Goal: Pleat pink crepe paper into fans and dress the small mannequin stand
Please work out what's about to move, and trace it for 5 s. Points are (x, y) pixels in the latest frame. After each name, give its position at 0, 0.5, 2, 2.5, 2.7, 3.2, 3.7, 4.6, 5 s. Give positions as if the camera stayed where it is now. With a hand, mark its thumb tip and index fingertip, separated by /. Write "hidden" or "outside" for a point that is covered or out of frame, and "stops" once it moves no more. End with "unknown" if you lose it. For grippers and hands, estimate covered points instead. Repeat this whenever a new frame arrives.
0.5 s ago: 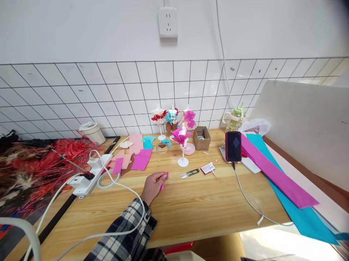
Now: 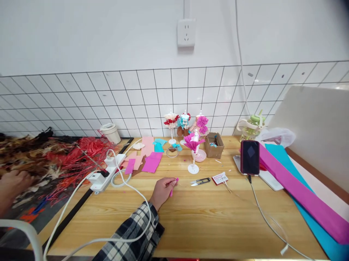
pleated pink crepe paper fan: (174, 186) (173, 183) (180, 178) (177, 177) (176, 178) (183, 184) (176, 184) (182, 187) (179, 187)
left hand: (175, 180)/(177, 182) (176, 177)/(177, 177) (180, 178)/(183, 178) (178, 175)/(179, 175) (179, 175)/(179, 176) (180, 184)/(182, 187) unknown

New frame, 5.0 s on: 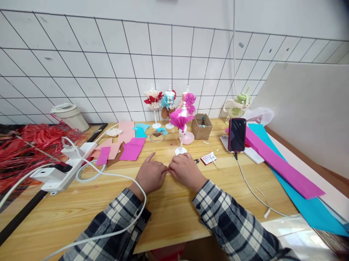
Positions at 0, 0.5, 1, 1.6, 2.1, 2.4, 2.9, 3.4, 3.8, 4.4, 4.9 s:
pleated pink crepe paper fan: (166, 173) (161, 172) (163, 174) (166, 169) (164, 169) (164, 159) (170, 156) (168, 157) (169, 158) (176, 167) (173, 161)
left hand: (166, 171)/(168, 174) (168, 163)/(168, 165) (169, 165)/(169, 169) (165, 163)/(168, 167) (167, 161)/(166, 161) (168, 164)/(163, 153) (170, 164)/(165, 154) (167, 162)/(166, 158) (169, 164)/(168, 160) (174, 171)/(173, 168) (170, 166)/(169, 163)
right hand: (169, 169)/(172, 170) (169, 163)/(168, 163) (169, 164)/(169, 164) (171, 162)/(172, 162) (169, 165)/(169, 163) (171, 161)/(171, 156) (171, 159)/(172, 158) (169, 161)/(171, 158) (171, 160)/(173, 152) (171, 162)/(171, 162) (177, 155)/(174, 150)

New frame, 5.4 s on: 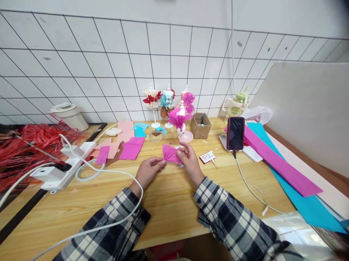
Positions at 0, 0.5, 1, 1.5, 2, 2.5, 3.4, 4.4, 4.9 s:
pleated pink crepe paper fan: (172, 154) (172, 154) (194, 153) (197, 150) (178, 132) (177, 135) (172, 144) (176, 149) (180, 152)
small white mannequin stand with pink ruffle: (180, 123) (180, 123) (180, 123) (171, 128) (171, 144) (169, 147) (172, 152) (179, 162) (178, 161)
left hand: (167, 161)/(165, 162) (168, 161)/(167, 163) (178, 141)/(169, 134) (177, 136)/(176, 137) (166, 146)/(171, 151) (175, 151)/(174, 149) (170, 153)/(175, 163) (174, 162)/(183, 175) (172, 160)/(185, 173)
right hand: (178, 153)/(179, 146) (168, 160)/(169, 161) (191, 157)/(190, 158) (193, 155)/(191, 155) (176, 140)/(177, 145) (175, 143)/(177, 146) (177, 148)/(186, 158) (178, 141)/(189, 122) (183, 152)/(193, 132)

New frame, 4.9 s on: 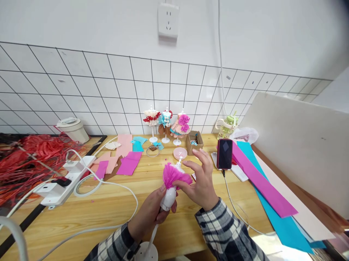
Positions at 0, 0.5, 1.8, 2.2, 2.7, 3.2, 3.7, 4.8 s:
pleated pink crepe paper fan: (173, 176) (160, 173) hidden hidden hidden hidden hidden hidden
small white mannequin stand with pink ruffle: (171, 187) (160, 180) (154, 178) (152, 173) (152, 175) (149, 177) (152, 178) (169, 159)
left hand: (166, 185)/(177, 196) (151, 189)/(165, 191) (163, 186)/(163, 177) (150, 180)/(160, 169) (156, 174)/(158, 172) (155, 181)/(156, 172) (153, 184)/(157, 173) (155, 175)/(149, 161)
right hand: (175, 179)/(184, 164) (187, 183)/(188, 177) (160, 206)/(161, 207) (157, 213)/(159, 213) (159, 209)/(163, 209) (159, 210)/(163, 209) (160, 209)/(163, 210) (164, 188)/(168, 188)

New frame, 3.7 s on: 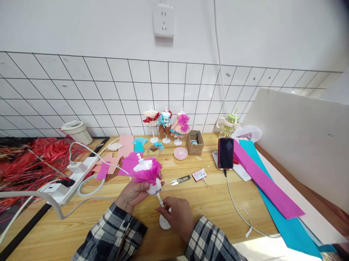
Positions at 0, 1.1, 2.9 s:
small white mannequin stand with pink ruffle: (151, 178) (169, 159) (167, 143)
left hand: (150, 184)/(156, 174) (153, 175)/(148, 161) (114, 172)/(112, 168)
right hand: (159, 209)/(163, 210) (163, 188)/(168, 188) (184, 185)/(176, 181)

